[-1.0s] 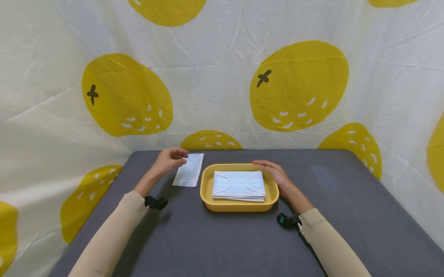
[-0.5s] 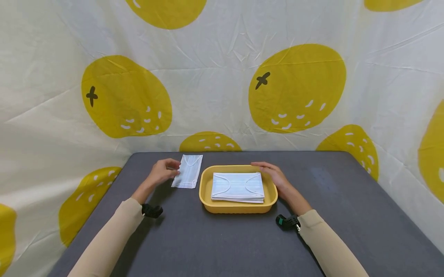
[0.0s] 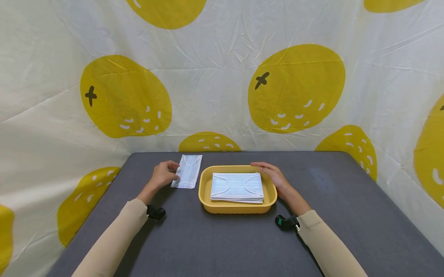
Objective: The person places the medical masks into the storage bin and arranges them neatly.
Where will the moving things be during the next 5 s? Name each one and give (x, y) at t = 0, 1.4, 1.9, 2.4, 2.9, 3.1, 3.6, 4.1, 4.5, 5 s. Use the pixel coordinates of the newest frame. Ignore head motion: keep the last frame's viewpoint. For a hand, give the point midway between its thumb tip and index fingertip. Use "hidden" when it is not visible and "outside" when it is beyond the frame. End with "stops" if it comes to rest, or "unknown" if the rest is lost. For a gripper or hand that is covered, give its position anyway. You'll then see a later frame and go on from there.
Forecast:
light blue medical mask: (187, 172) (185, 172) (183, 176) (182, 174) (183, 167) (188, 162) (213, 163) (232, 173) (237, 182) (237, 185)
left hand: (182, 173) (181, 171) (184, 174) (185, 173) (186, 166) (191, 161) (215, 162) (235, 171) (241, 181) (240, 180)

